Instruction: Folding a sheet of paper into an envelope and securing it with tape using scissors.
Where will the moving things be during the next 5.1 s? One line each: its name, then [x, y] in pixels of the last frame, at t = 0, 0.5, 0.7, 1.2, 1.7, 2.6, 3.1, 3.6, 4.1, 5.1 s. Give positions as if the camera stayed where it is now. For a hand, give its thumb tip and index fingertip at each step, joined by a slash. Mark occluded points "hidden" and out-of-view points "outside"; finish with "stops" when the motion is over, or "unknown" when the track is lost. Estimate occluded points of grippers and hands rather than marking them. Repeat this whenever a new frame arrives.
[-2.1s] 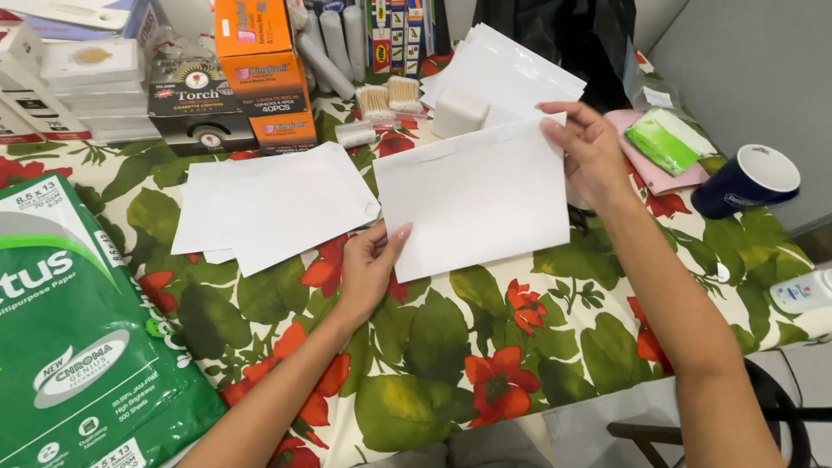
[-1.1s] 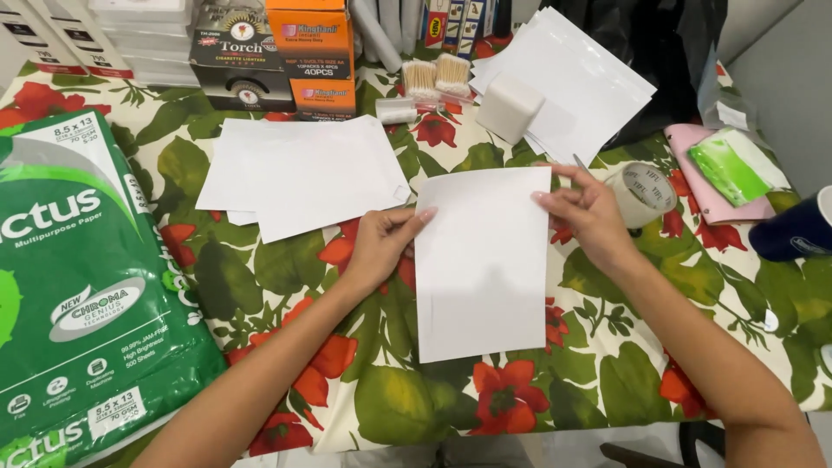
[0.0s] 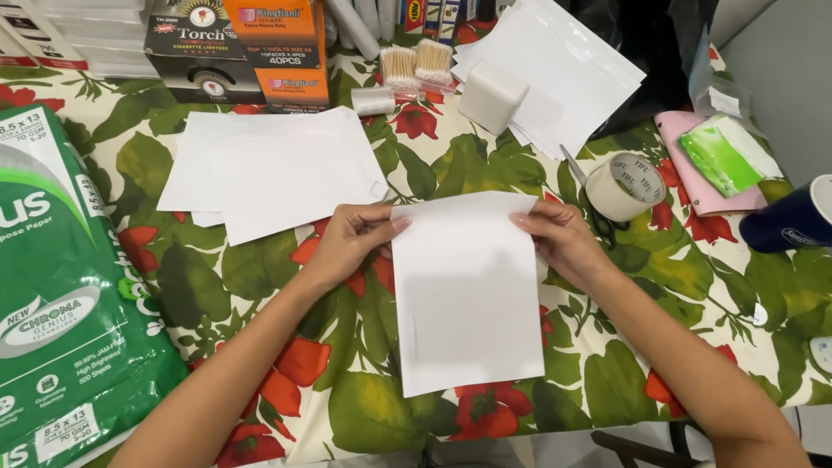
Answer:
folded white paper envelope: [468, 294] [467, 300] [462, 292] [442, 300] [435, 317] [443, 336] [441, 336] [438, 348] [436, 344] [434, 340]
left hand: [410, 222]/[419, 205] [407, 223]/[426, 197] [398, 214]/[422, 209] [429, 239]/[418, 228] [436, 253]/[429, 243] [443, 262]/[439, 257] [444, 264]/[442, 258] [446, 266]/[444, 259] [443, 263]/[442, 258] [434, 255]/[432, 248]
right hand: [516, 220]/[509, 206] [521, 232]/[517, 218] [523, 237]/[509, 235] [510, 244]/[495, 212] [434, 229]/[435, 218] [438, 238]/[442, 237] [441, 242]/[450, 239] [442, 248]/[443, 245] [443, 241]/[449, 246] [458, 214]/[458, 224]

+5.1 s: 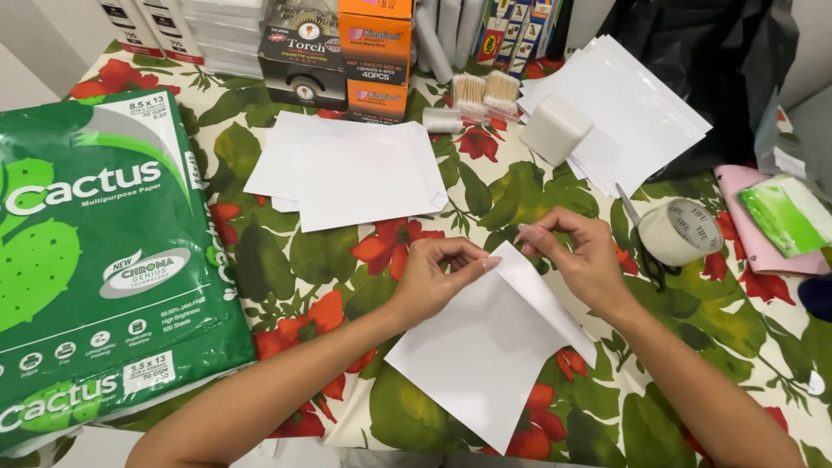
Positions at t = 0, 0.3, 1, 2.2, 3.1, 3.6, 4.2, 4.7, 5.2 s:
folded white paper envelope: [486, 346] [483, 338] [485, 338] [513, 274] [555, 300] [561, 303] [557, 347] [550, 339] [554, 317]
left hand: [497, 265]/[495, 260] [491, 261]/[491, 256] [485, 260]/[481, 240] [462, 229]/[457, 222] [485, 278]/[484, 266] [489, 267]/[490, 271] [490, 290]/[498, 293] [485, 278]/[493, 282] [484, 261]/[490, 262]
right hand: [523, 232]/[521, 241] [493, 260]/[506, 265] [495, 267]/[496, 266] [557, 195]/[557, 207] [563, 218]/[574, 215] [575, 211]/[586, 210] [501, 294]/[501, 278] [574, 257]/[577, 257] [578, 225]/[576, 229]

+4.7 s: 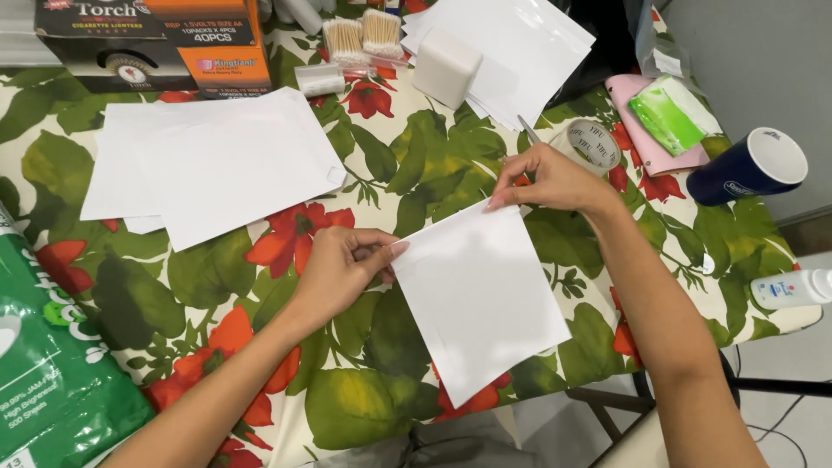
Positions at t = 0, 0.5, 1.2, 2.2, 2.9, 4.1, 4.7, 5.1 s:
folded white paper envelope: [478, 296] [480, 271] [457, 269] [517, 243] [414, 204] [404, 198] stops
left hand: [398, 252]/[408, 254] [392, 235]/[400, 234] [373, 216]/[383, 218] [484, 232]/[511, 205] [421, 249]/[437, 237] [459, 306]/[463, 267] [466, 313]/[469, 269] [463, 310]/[469, 267]
right hand: [487, 206]/[490, 204] [487, 168]/[487, 173] [475, 160]/[465, 161] [517, 208]/[529, 186] [509, 251]/[506, 245] [476, 249]/[474, 246] [479, 249]/[480, 222] [485, 248]/[484, 217]

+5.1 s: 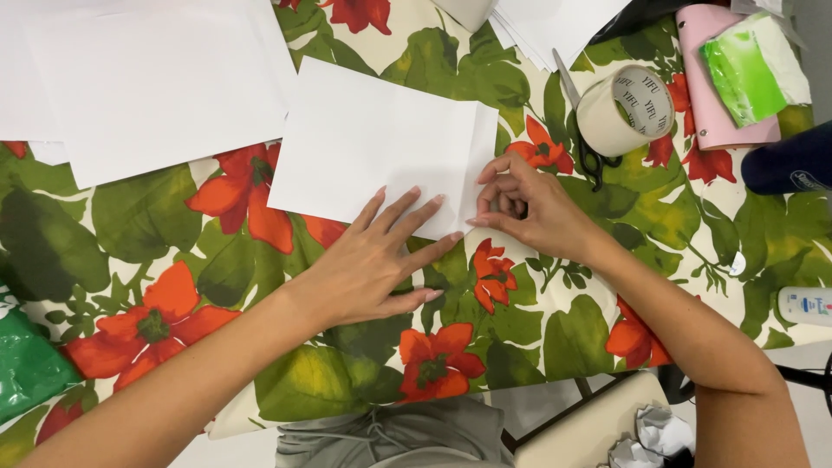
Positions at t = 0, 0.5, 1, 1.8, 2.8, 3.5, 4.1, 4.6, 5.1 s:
folded white paper envelope: [383, 151] [383, 150] [384, 150] [385, 154] [379, 161] [440, 278] [436, 289] [450, 314] [437, 318]
left hand: [438, 296]/[454, 244] [445, 301]/[458, 241] [439, 296]/[448, 233] [447, 310]/[464, 243] [448, 309]/[465, 239] [432, 233]/[452, 177] [461, 186]/[463, 153] [487, 174]/[485, 192] [499, 213]/[501, 215]
right hand: [478, 220]/[482, 183] [470, 228]/[473, 184] [473, 219]/[486, 190] [472, 218]/[490, 200] [511, 137]/[511, 97] [477, 176]/[466, 146] [493, 173]/[496, 169] [535, 200]/[519, 212] [515, 212]/[506, 211]

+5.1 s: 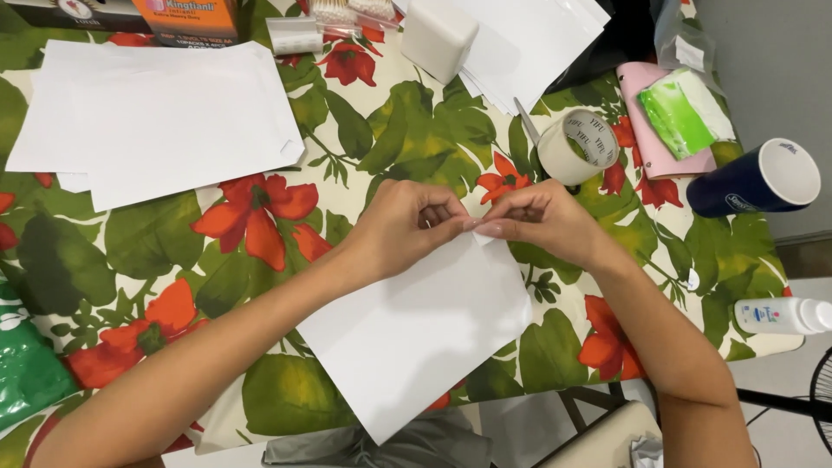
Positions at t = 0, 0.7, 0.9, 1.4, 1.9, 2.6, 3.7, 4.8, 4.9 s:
folded white paper envelope: [416, 322] [422, 328] [422, 334] [408, 274] [410, 302] [434, 267] [446, 254] [431, 267] [430, 265]
left hand: [466, 226]/[468, 228] [467, 227]/[467, 239] [463, 231]/[461, 239] [410, 149]/[409, 162] [437, 160]/[444, 180] [449, 157]/[449, 153] [431, 160]/[445, 129] [426, 162]/[448, 151] [424, 162]/[447, 143]
right hand: [482, 227]/[475, 227] [480, 237]/[477, 246] [477, 241]/[477, 251] [498, 205]/[486, 165] [529, 230]/[498, 193] [496, 195]/[495, 157] [521, 172]/[517, 173] [512, 193]/[511, 176] [512, 192]/[513, 167]

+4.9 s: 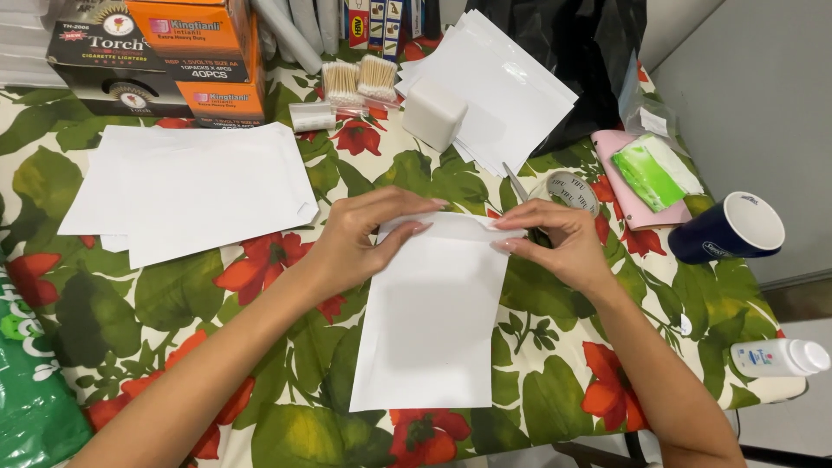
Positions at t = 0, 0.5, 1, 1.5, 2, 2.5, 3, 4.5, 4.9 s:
folded white paper envelope: [430, 313] [426, 328] [428, 349] [455, 308] [462, 336] [472, 320] [472, 347] [464, 376] [468, 376]
left hand: [423, 222]/[442, 206] [432, 248]/[441, 241] [450, 267]/[442, 265] [422, 246]/[449, 242] [448, 260]/[481, 261] [463, 262]/[499, 260] [471, 281]/[489, 274] [486, 278]/[466, 296] [478, 286]/[462, 297]
right hand: [502, 246]/[501, 225] [489, 250]/[489, 251] [481, 259]/[472, 269] [505, 233]/[506, 214] [499, 258]/[501, 226] [510, 257]/[517, 220] [513, 259]/[507, 268] [476, 311]/[495, 311] [477, 304]/[486, 307]

